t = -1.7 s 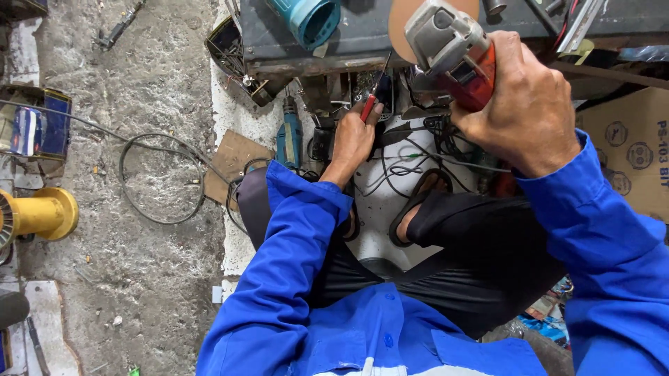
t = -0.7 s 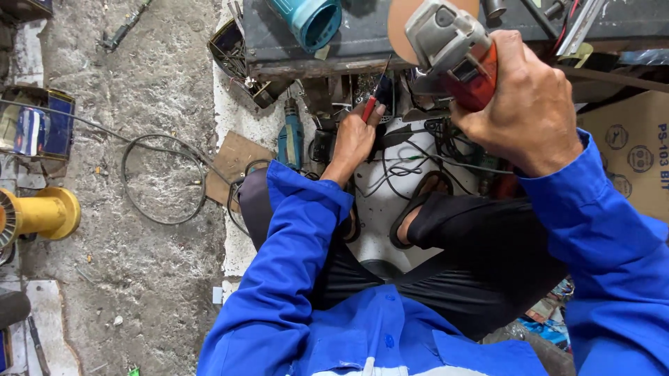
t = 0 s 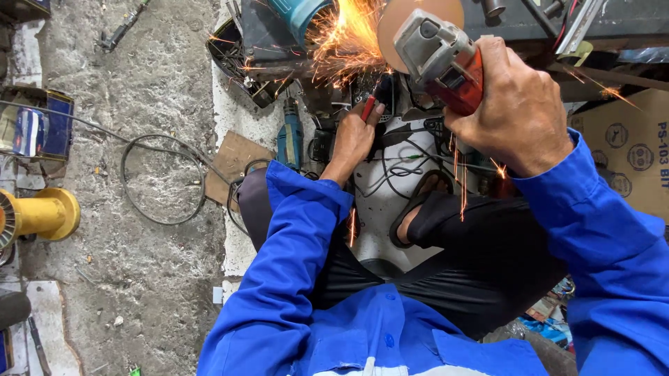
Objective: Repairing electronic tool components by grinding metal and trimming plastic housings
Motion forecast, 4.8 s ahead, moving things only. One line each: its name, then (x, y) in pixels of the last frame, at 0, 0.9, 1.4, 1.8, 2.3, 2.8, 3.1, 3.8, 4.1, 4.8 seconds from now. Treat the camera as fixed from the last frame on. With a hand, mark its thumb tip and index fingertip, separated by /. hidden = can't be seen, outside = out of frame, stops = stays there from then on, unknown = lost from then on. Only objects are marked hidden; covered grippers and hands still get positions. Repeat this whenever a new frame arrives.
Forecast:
red and grey angle grinder: (446, 67) (450, 61) (445, 70) (454, 58) (446, 66) (446, 66) (448, 63) (477, 54) (456, 69) (452, 62)
right hand: (451, 108)/(481, 66) (452, 100)/(480, 53) (448, 108)/(477, 68) (456, 103)/(485, 54) (450, 106)/(479, 66) (450, 107)/(481, 61) (451, 101)/(481, 56) (470, 99)/(509, 49) (459, 113)/(486, 51) (455, 103)/(484, 55)

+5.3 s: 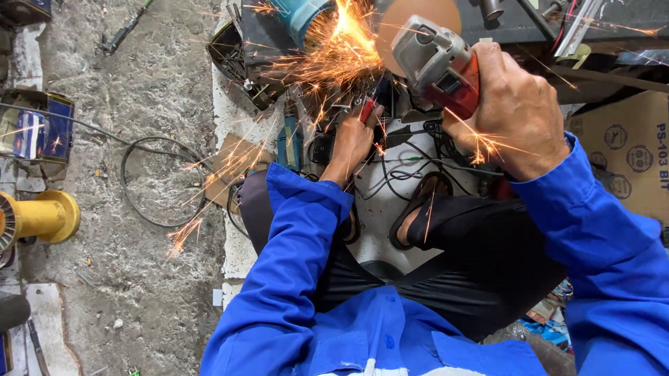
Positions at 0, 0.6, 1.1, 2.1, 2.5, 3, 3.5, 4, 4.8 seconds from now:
red and grey angle grinder: (443, 73) (443, 69) (450, 62) (502, 54) (495, 62) (451, 70) (447, 72) (452, 63) (449, 66)
left hand: (380, 107)/(377, 110) (380, 107)/(372, 122) (379, 106)/(374, 120) (394, 118)/(386, 139) (389, 111)/(379, 110) (383, 106)/(370, 127) (385, 103)/(370, 125) (385, 99)/(372, 122) (385, 99)/(377, 119)
right hand: (447, 110)/(477, 73) (451, 110)/(478, 68) (452, 104)/(481, 54) (477, 99)/(522, 42) (477, 105)/(520, 52) (453, 114)/(480, 58) (450, 115)/(479, 66) (453, 107)/(484, 58) (454, 111)/(483, 60)

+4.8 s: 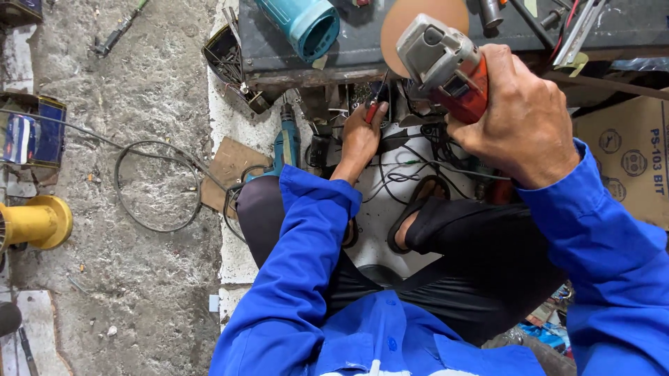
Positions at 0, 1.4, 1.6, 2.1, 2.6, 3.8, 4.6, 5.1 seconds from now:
red and grey angle grinder: (450, 73) (457, 77) (444, 82) (440, 81) (439, 84) (459, 77) (447, 77) (479, 67)
left hand: (384, 104)/(376, 124) (382, 108)/(372, 132) (382, 107)/(373, 129) (385, 116)/(377, 101) (382, 106)/(376, 129) (383, 109)/(371, 129) (382, 109)/(368, 131) (372, 114)/(360, 116)
right hand: (454, 118)/(484, 68) (463, 120)/(488, 63) (457, 127)/(480, 77) (452, 121)/(474, 75) (450, 120)/(474, 81) (461, 121)/(494, 65) (453, 116)/(480, 74) (476, 112)/(517, 58)

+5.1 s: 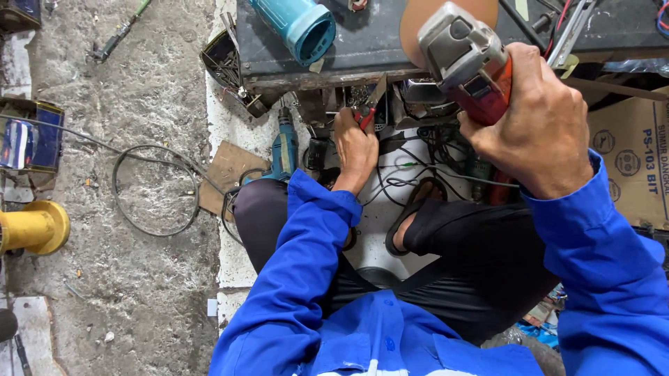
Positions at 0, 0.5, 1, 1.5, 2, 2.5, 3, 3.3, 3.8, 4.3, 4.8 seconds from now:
red and grey angle grinder: (470, 69) (459, 77) (432, 96) (441, 85) (433, 92) (436, 88) (451, 72) (447, 80) (445, 78) (456, 77) (440, 87)
left hand: (368, 117)/(356, 119) (379, 108)/(373, 133) (377, 109)/(373, 131) (378, 109)/(373, 128) (380, 110)/(376, 124) (376, 108)/(370, 129) (377, 108)/(370, 130) (377, 109)/(370, 130) (374, 108)/(368, 125) (364, 121)/(359, 117) (368, 116)/(362, 123)
right hand: (469, 113)/(507, 60) (461, 121)/(494, 71) (448, 135)/(466, 85) (451, 125)/(475, 79) (445, 130)/(466, 81) (450, 130)/(471, 77) (454, 115)/(486, 65) (454, 124)/(477, 63) (451, 117)/(475, 67) (458, 122)/(489, 70) (449, 129)/(473, 87)

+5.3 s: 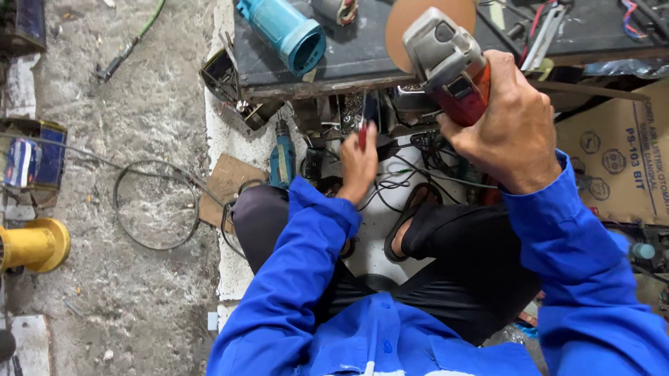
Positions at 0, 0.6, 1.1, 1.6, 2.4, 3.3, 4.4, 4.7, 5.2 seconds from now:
red and grey angle grinder: (452, 71) (461, 114) (471, 124) (499, 145) (459, 146) (461, 140) (451, 144) stops
red utility knife: (363, 134) (437, 195) (406, 218) (251, 228) (291, 201) (319, 165) (307, 175) (294, 179) (380, 227)
left hand: (372, 127)/(371, 149) (472, 189)/(461, 170) (447, 215)/(447, 162) (257, 237)/(276, 209) (285, 206)/(314, 200) (316, 170)/(339, 168) (287, 175)/(337, 181) (295, 174)/(324, 169) (398, 217)/(397, 226)
right hand: (445, 116)/(481, 66) (442, 135)/(492, 111) (457, 161)/(502, 126) (453, 174)/(515, 136) (424, 187)/(456, 150) (427, 178)/(464, 133) (419, 182)/(455, 139) (420, 181)/(454, 138) (419, 185)/(450, 147)

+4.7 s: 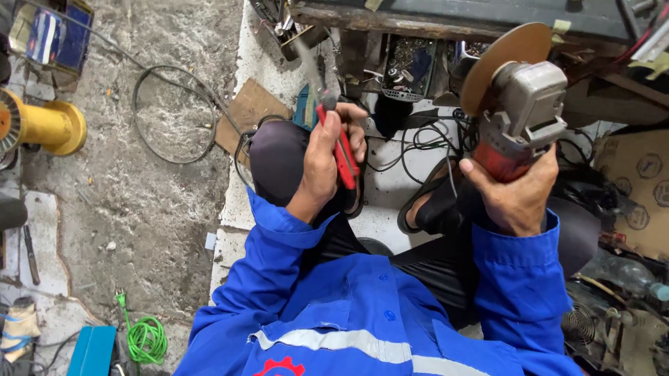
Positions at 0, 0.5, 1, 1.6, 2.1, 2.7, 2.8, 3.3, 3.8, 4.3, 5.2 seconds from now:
red and grey angle grinder: (516, 125) (518, 125) (504, 131) (479, 135) (434, 124) (466, 133) (463, 116) (271, 107) (198, 167) (167, 193) (247, 194)
red utility knife: (329, 120) (404, 196) (413, 155) hidden hidden hidden hidden (568, 142) (531, 148) (514, 143) (487, 135)
left hand: (332, 114)/(364, 118) (427, 191)/(423, 200) (447, 167)/(426, 137) (452, 234)/(454, 155) (436, 219)/(433, 143) (440, 239)/(446, 173) (440, 235)/(443, 153) (315, 116)/(337, 100) unknown
right hand: (465, 158)/(522, 119) (463, 163)/(512, 128) (451, 167)/(472, 145) (433, 173)/(458, 142) (471, 176)/(509, 129) (434, 157)/(425, 142) (463, 140)/(446, 136) (551, 124)/(566, 105) (513, 136)/(515, 123) (498, 132)/(494, 166) (467, 135)/(473, 127)

